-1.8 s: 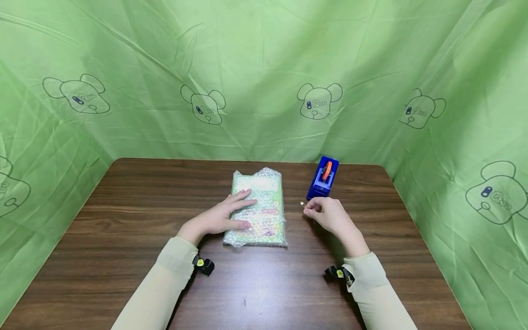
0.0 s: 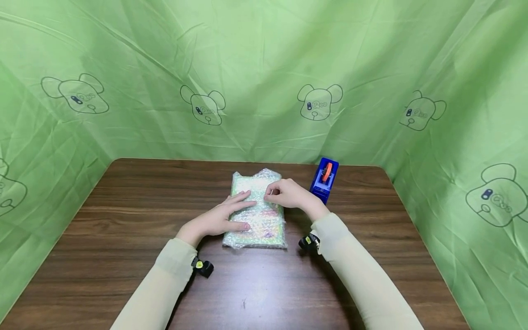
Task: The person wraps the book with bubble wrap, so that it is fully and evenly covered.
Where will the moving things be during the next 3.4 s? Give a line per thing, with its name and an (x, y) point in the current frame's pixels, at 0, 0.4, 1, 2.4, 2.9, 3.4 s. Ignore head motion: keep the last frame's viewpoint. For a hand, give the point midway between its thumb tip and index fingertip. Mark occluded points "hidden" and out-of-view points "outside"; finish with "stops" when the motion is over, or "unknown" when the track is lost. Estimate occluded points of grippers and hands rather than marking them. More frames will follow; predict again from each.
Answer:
right hand: (264, 201) (266, 202) (270, 203) (266, 202) (272, 199) (285, 201)

